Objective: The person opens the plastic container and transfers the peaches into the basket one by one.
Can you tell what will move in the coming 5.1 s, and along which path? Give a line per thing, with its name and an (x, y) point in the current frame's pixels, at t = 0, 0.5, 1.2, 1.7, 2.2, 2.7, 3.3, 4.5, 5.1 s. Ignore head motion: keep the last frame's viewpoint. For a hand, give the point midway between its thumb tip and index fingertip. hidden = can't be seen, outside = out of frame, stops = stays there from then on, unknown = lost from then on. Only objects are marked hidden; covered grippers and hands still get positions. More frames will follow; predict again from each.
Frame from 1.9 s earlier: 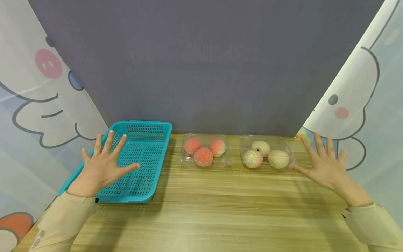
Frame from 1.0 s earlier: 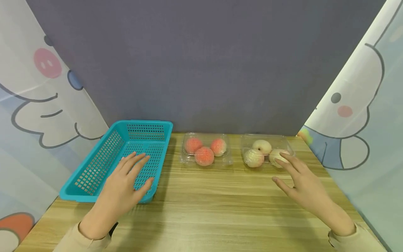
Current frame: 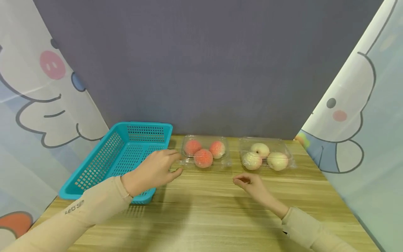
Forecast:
left hand: (181, 167) (203, 150) (209, 159) (209, 159) (209, 158) (211, 157) (216, 157) stops
right hand: (235, 183) (217, 178) (216, 170) (222, 164) stops

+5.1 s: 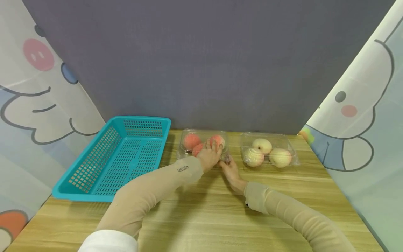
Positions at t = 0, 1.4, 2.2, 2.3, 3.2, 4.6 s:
left hand: (217, 156) (217, 151) (204, 152) (200, 151) (195, 151) (196, 152)

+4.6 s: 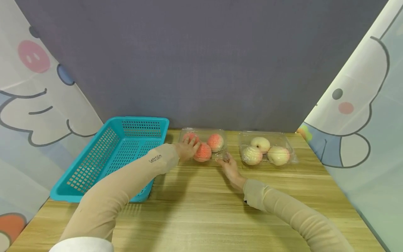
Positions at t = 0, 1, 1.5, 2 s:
left hand: (194, 152) (192, 143) (195, 146) (196, 138)

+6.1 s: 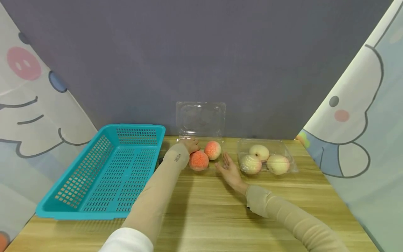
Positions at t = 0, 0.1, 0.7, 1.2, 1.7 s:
left hand: (192, 155) (192, 155) (193, 153) (194, 149) (195, 145)

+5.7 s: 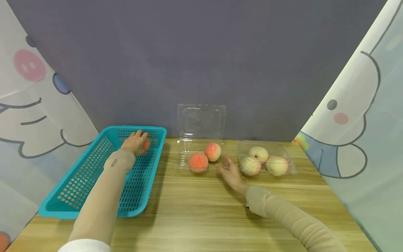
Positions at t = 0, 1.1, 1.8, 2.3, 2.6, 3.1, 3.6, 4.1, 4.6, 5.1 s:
left hand: (144, 144) (145, 149) (145, 150) (147, 150) (148, 149) (151, 146) (152, 139) (163, 137) (178, 148) (195, 154)

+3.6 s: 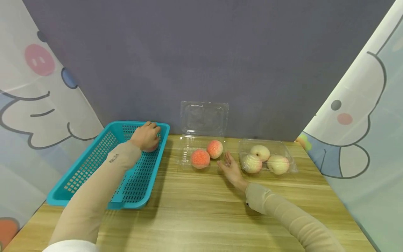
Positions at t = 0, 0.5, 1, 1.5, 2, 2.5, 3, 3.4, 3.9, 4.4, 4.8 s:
red-pink peach: (200, 159) (200, 159) (200, 159) (200, 159) (200, 159) (202, 159) (202, 158) (202, 157) (200, 156) (198, 151) (198, 149)
left hand: (156, 135) (166, 134) (181, 144) (197, 151) (206, 155) (206, 159) (207, 158) (207, 160) (204, 156) (200, 154) (203, 152)

